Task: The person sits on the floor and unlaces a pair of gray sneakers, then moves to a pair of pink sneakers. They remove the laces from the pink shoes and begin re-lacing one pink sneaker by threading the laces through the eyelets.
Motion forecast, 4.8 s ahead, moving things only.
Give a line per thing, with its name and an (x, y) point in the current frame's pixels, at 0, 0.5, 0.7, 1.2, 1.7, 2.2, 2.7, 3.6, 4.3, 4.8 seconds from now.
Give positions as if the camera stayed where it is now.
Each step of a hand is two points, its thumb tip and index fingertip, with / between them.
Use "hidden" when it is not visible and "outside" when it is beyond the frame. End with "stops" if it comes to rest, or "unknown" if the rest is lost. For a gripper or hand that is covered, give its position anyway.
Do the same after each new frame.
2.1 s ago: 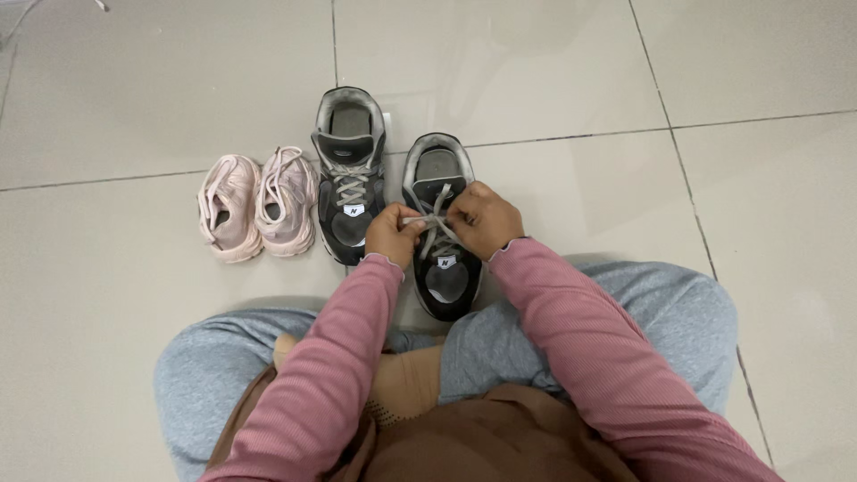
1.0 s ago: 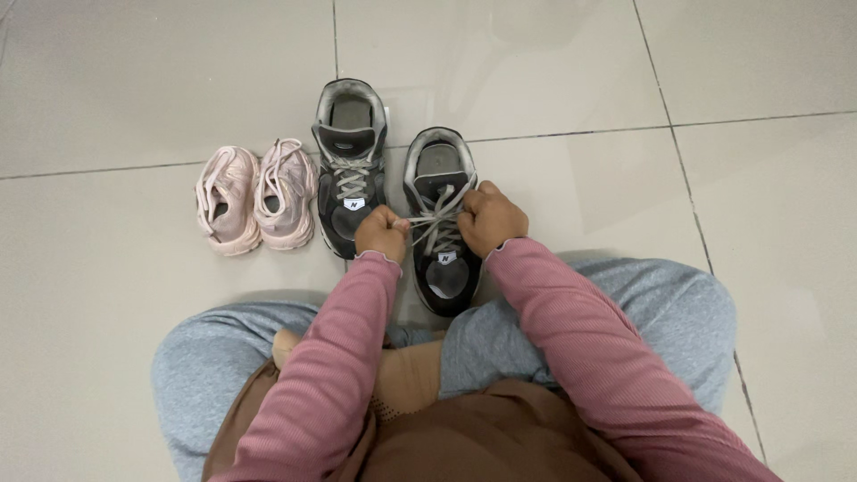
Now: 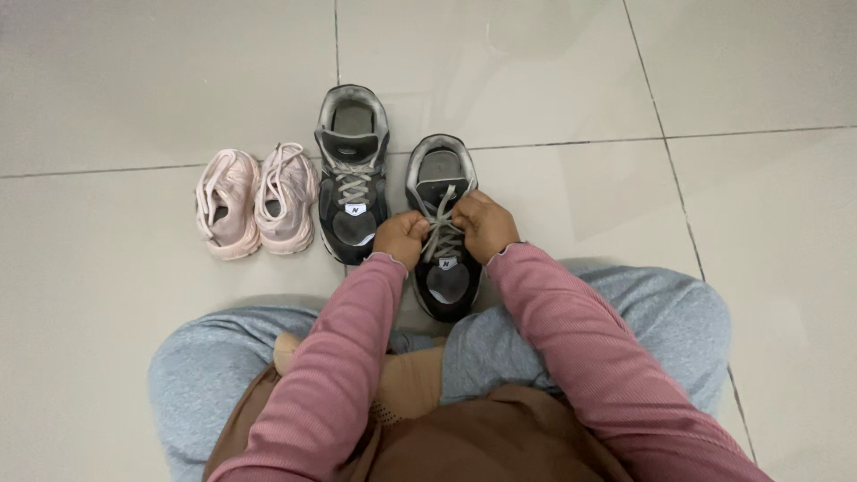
left hand: (425, 223)/(424, 231) (428, 242)/(416, 229) (449, 240)/(419, 213) (441, 231)/(433, 214) (426, 220)/(427, 222) (435, 230)/(435, 207) (443, 240)/(439, 214) (430, 213)/(421, 192) (427, 221)/(427, 169) (428, 216)/(433, 177)
right hand: (461, 218)/(459, 217) (467, 253)/(497, 204) (467, 238)/(490, 193) (463, 218)/(448, 191) (465, 212)/(464, 210) (464, 224)/(469, 229) (453, 221)/(449, 200) (441, 212)/(444, 205) (434, 232)/(432, 216) (450, 229)/(446, 182)

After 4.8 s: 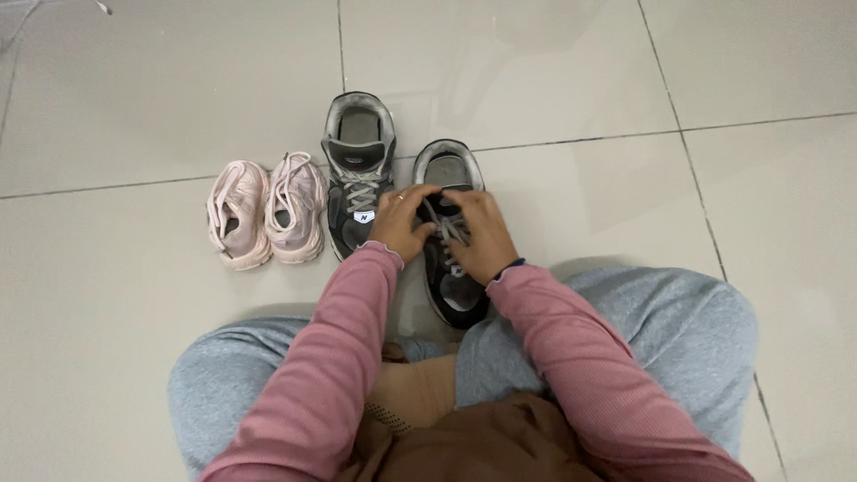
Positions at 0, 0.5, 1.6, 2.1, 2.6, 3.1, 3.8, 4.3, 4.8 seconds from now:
left hand: (430, 229)/(434, 189) (445, 207)/(455, 177) (440, 213)/(444, 208) (459, 229)/(452, 219) (434, 218)/(427, 193) (449, 238)/(438, 228) (447, 219)/(446, 201) (446, 234)/(442, 203) (443, 228)/(440, 212)
right hand: (453, 241)/(448, 195) (435, 251)/(451, 205) (466, 202)/(460, 197) (481, 203)/(474, 181) (457, 236)/(447, 217) (458, 224)/(459, 211) (476, 196)/(478, 190) (472, 196)/(475, 182) (469, 200)/(469, 185)

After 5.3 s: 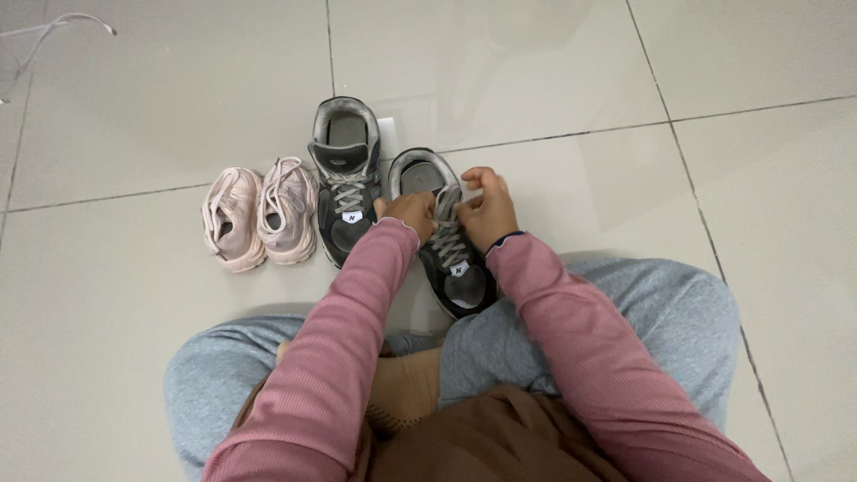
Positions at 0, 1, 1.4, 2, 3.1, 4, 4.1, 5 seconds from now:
left hand: (434, 227)/(432, 218) (430, 212)/(423, 191) (436, 206)/(422, 197) (431, 206)/(425, 198) (437, 195)/(429, 189) (443, 194)/(437, 184) (442, 191)/(437, 185) (438, 221)/(446, 182)
right hand: (461, 207)/(467, 177) (449, 237)/(443, 217) (449, 253)/(434, 214) (451, 243)/(455, 222) (462, 243)/(462, 222) (459, 221)/(463, 216) (464, 221)/(463, 219) (448, 223)/(451, 187)

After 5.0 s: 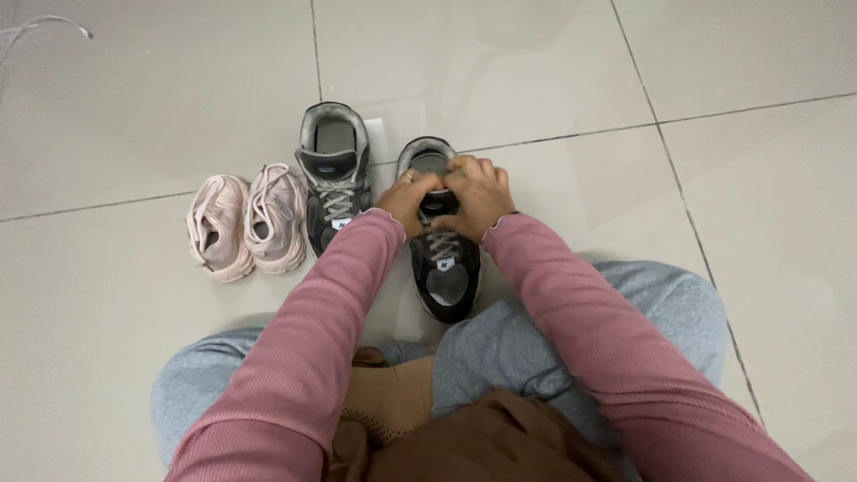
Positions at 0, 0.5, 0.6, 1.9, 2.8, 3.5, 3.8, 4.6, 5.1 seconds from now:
gray sneaker: (441, 232) (444, 235) (446, 236) (424, 180) (407, 168) (407, 167) (409, 165) (409, 165) (413, 173)
left hand: (432, 225)/(439, 186) (425, 235)/(428, 202) (434, 239)/(427, 203) (371, 255)/(316, 207) (377, 254)/(320, 207) stops
right hand: (442, 228)/(444, 190) (447, 207)/(444, 204) (445, 203)/(442, 201) (438, 160)/(443, 152) (413, 175)/(418, 151) (404, 156)/(413, 150) (415, 152)/(419, 150) (412, 128)/(419, 114) (400, 129)/(405, 121)

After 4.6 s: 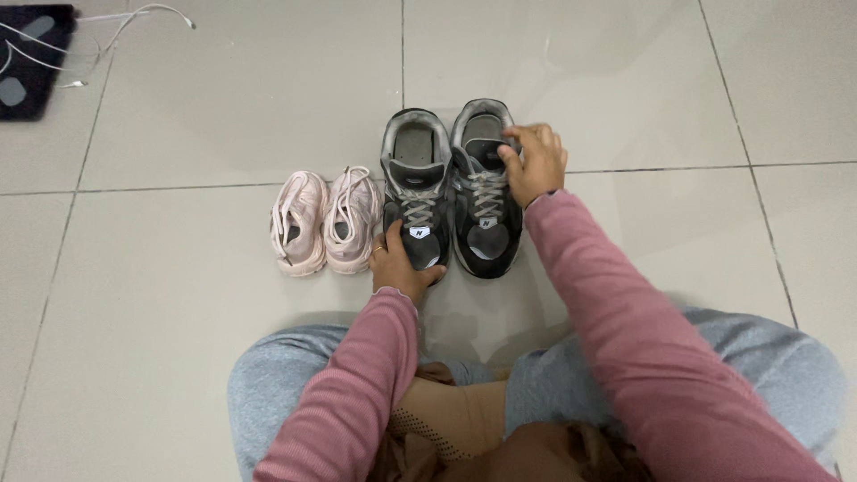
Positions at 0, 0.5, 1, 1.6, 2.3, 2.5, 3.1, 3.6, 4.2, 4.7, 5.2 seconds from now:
gray sneaker: (486, 189) (485, 196) (486, 197) (485, 204) (487, 213) (490, 213) (518, 215) (515, 217) (503, 216) stops
gray sneaker: (416, 191) (416, 193) (416, 193) (417, 203) (420, 203) (424, 205) (456, 205) (457, 207) (455, 195) (452, 200) (443, 206)
small pink sneaker: (352, 221) (352, 221) (352, 221) (356, 226) (363, 230) (369, 229) (412, 225) (412, 225) (412, 223) (411, 227) (404, 240)
small pink sneaker: (300, 224) (300, 224) (300, 224) (302, 227) (311, 225) (317, 225) (361, 219) (360, 219) (356, 222) (352, 231) (346, 244)
left hand: (443, 274)/(395, 221) (443, 274)/(394, 222) (443, 271)/(397, 218) (350, 237)/(318, 216) (335, 241)/(326, 249) (340, 242)/(336, 250) (384, 235)/(380, 245) (387, 237)/(381, 245) (394, 241)/(392, 244) (405, 240)/(392, 244) (391, 267)/(381, 242)
right hand: (495, 154)/(503, 140) (479, 152)/(484, 145) (490, 235)/(520, 197) (519, 236)/(527, 206) (441, 202)/(441, 176) (449, 201)/(457, 178) (487, 202)/(489, 176) (487, 202)/(489, 177) (451, 272)/(441, 247) (457, 283)/(452, 239) (417, 295)/(410, 250)

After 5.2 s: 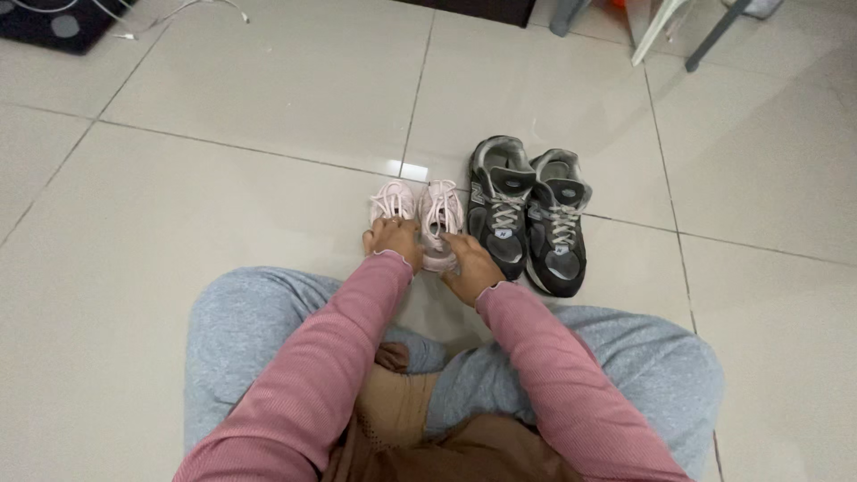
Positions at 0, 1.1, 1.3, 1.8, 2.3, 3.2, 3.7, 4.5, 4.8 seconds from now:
pink shoelace: (442, 210) (469, 244) (484, 195) (466, 223) (466, 226) (491, 219) (493, 237) (463, 260) (462, 257)
left hand: (422, 249)/(415, 226) (447, 246)/(451, 251) (449, 243)/(461, 249) (451, 223)/(463, 233) (459, 236)/(469, 246) (423, 201)/(433, 209) (422, 200)/(436, 209) (430, 231)/(441, 217) (438, 229)/(442, 222)
right hand: (444, 276)/(445, 236) (508, 185)/(505, 191) (554, 161)/(546, 162) (463, 241)/(468, 251) (506, 190)/(491, 194) (605, 182)/(584, 184) (562, 199)/(552, 191) (489, 244)/(490, 238) (492, 226)/(481, 230)

